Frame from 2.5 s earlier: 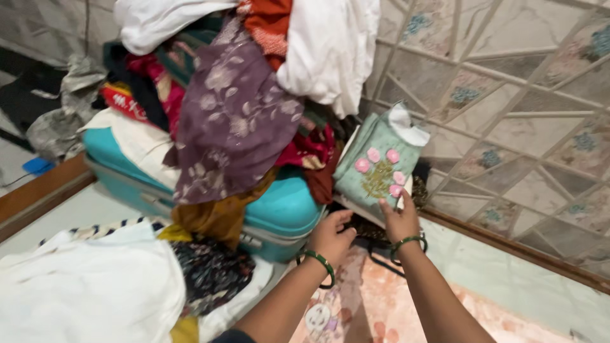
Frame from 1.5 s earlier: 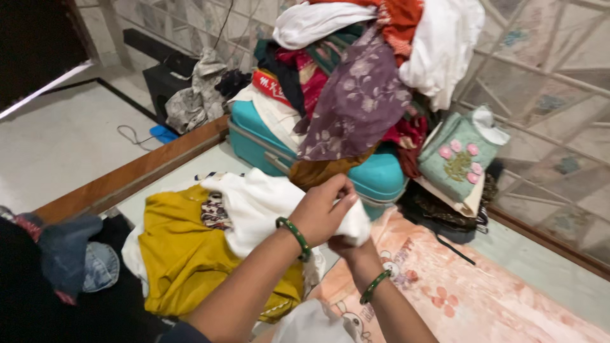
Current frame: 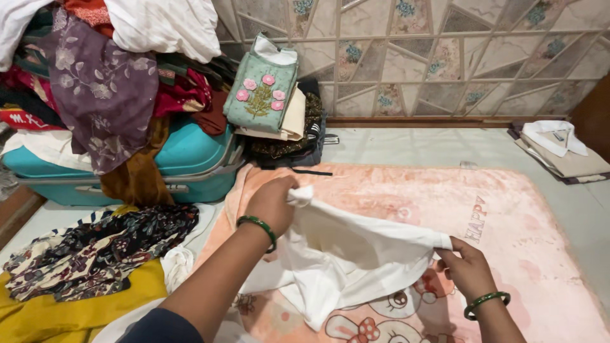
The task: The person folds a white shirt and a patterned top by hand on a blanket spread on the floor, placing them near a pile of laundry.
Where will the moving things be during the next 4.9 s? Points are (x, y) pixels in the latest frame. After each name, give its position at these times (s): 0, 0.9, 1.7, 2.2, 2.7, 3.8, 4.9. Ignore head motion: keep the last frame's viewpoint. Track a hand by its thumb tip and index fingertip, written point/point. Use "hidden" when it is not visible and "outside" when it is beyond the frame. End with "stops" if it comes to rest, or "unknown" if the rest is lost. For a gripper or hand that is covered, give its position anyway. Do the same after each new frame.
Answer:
white short-sleeved shirt: (348, 255) (333, 225) (334, 167) (354, 227) (351, 230) (362, 240) (375, 234)
left hand: (291, 197)/(298, 183) (182, 114)/(197, 112) (257, 184)/(261, 165) (271, 291)/(284, 281) (278, 288)/(286, 276) (298, 219)/(280, 213) (314, 193)/(311, 191)
right hand: (440, 251)/(434, 253) (530, 219)/(507, 211) (491, 192)/(485, 189) (454, 277)/(460, 278) (444, 286)/(444, 273) (349, 224)/(348, 207) (334, 220)/(336, 200)

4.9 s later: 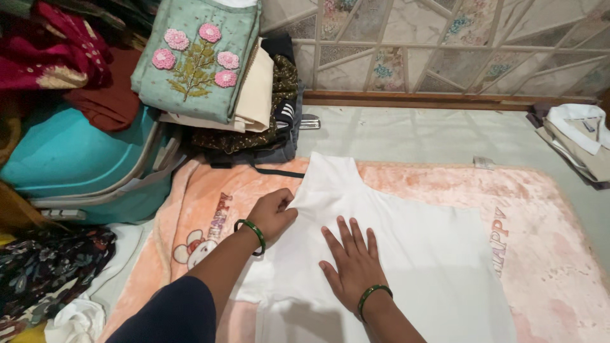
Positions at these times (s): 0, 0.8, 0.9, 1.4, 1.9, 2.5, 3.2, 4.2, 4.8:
white short-sleeved shirt: (381, 281) (387, 278) (388, 280) (387, 272) (383, 269) (378, 263) (387, 265) (378, 265) (373, 262)
left hand: (294, 214)/(290, 210) (296, 236)/(300, 222) (294, 237)/(288, 230) (299, 214)/(280, 195) (312, 177)/(302, 171) (363, 234)/(344, 195) (368, 234)/(353, 193) (365, 236)/(347, 198) (357, 234)/(343, 196)
right hand: (324, 262)/(326, 229) (326, 260)/(328, 227) (326, 260)/(328, 227) (329, 263)/(329, 230) (468, 232)/(470, 219) (479, 215)/(491, 199) (468, 232)/(485, 205) (404, 272)/(405, 239) (451, 231)/(468, 206)

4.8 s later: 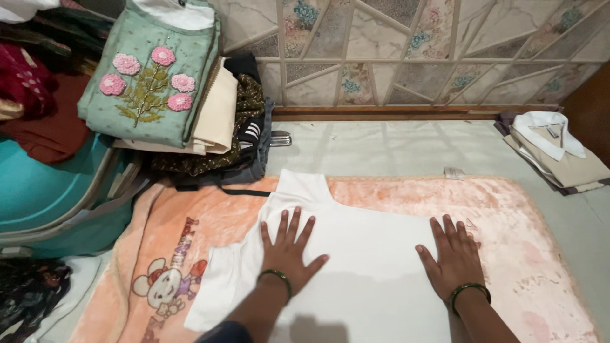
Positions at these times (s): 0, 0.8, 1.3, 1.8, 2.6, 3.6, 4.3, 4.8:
white short-sleeved shirt: (343, 284) (345, 287) (348, 288) (345, 291) (351, 303) (348, 335) outside outside
left hand: (324, 256)/(309, 216) (310, 238)/(299, 204) (331, 305)/(324, 259) (299, 296)/(285, 251) (296, 298)/(285, 253) outside outside outside
right hand: (420, 247)/(437, 220) (419, 247)/(436, 220) (421, 249)/(438, 221) (420, 247)/(436, 220) outside/(455, 306) outside/(454, 328) outside outside

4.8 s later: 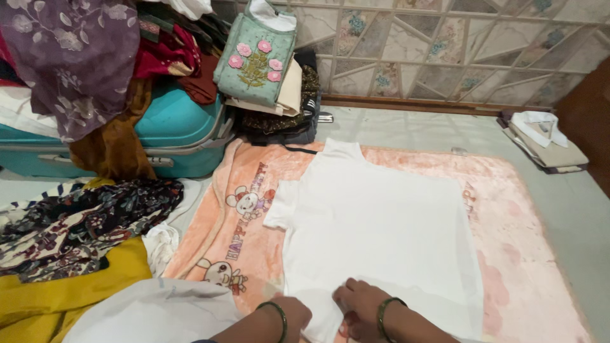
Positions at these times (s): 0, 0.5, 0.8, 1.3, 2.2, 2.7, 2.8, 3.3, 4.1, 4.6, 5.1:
white short-sleeved shirt: (372, 243) (381, 228) (373, 227) (379, 228) (377, 230) (393, 203) (390, 207) (378, 201) stops
left hand: (293, 340)/(299, 328) (353, 249)/(361, 242) (370, 244)/(364, 215) (340, 262)/(339, 233) (314, 283)/(314, 267) (350, 181)/(352, 179) (346, 175)/(348, 172) (417, 261)/(414, 226) (384, 258)/(382, 219) (374, 257)/(374, 217) (302, 235)/(311, 225)
right hand: (354, 331)/(338, 301) (370, 266)/(370, 228) (379, 274)/(390, 224) (406, 289)/(405, 249) (463, 309)/(457, 307) (470, 239)/(467, 236) (471, 237)/(469, 232) (414, 252)/(416, 221) (390, 254)/(389, 220) (445, 264)/(449, 230) (459, 280)/(446, 247)

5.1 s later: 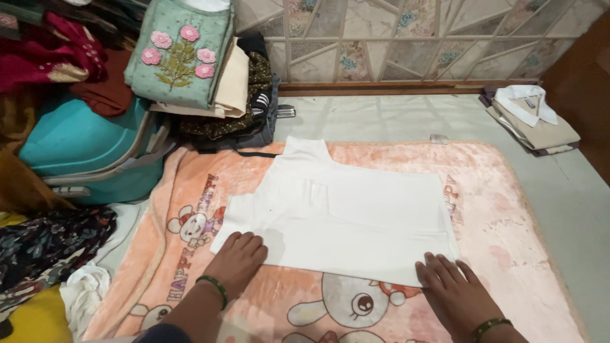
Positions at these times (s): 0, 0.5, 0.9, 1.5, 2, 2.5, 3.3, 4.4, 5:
white short-sleeved shirt: (343, 217) (345, 219) (348, 260) (334, 265) (332, 263) (334, 264) (324, 262) (365, 261) (339, 278)
left hand: (249, 268)/(260, 254) (261, 262)/(264, 252) (245, 335)/(258, 319) (269, 293)/(274, 287) (277, 264)/(281, 257) (277, 271)/(274, 258) (255, 250)/(242, 232) (331, 196)/(334, 194) (324, 288)/(328, 286)
right hand: (436, 305)/(420, 265) (445, 284)/(429, 258) (470, 326)/(439, 301) (375, 269)/(362, 254) (299, 239)/(302, 223) (301, 314)/(290, 301) (428, 208)/(391, 205) (438, 219)/(435, 212) (464, 308)/(458, 291)

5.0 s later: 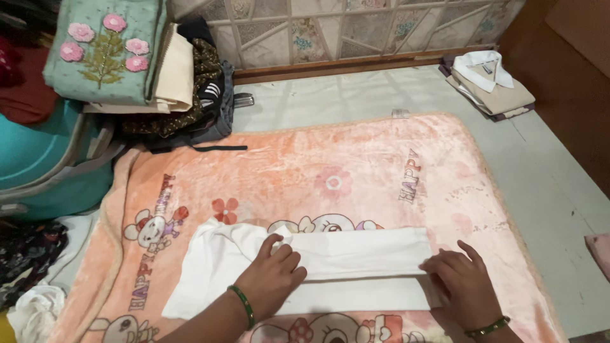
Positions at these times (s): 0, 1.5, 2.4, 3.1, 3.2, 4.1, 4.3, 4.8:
white short-sleeved shirt: (305, 269) (304, 272) (304, 273) (303, 275) (303, 275) (300, 276) (302, 276) (308, 283)
left hand: (288, 281)/(293, 278) (346, 295)/(361, 289) (354, 295)/(359, 293) (379, 331)/(389, 289) (379, 334)/(389, 289) (382, 336)/(391, 289) (372, 338)/(384, 287) (191, 333)/(208, 296)
right hand: (431, 282)/(423, 266) (424, 287)/(437, 294) (432, 295)/(444, 301) (408, 233)/(418, 244) (414, 230)/(422, 239) (391, 258)/(400, 227) (386, 257)/(395, 223) (311, 288)/(319, 255)

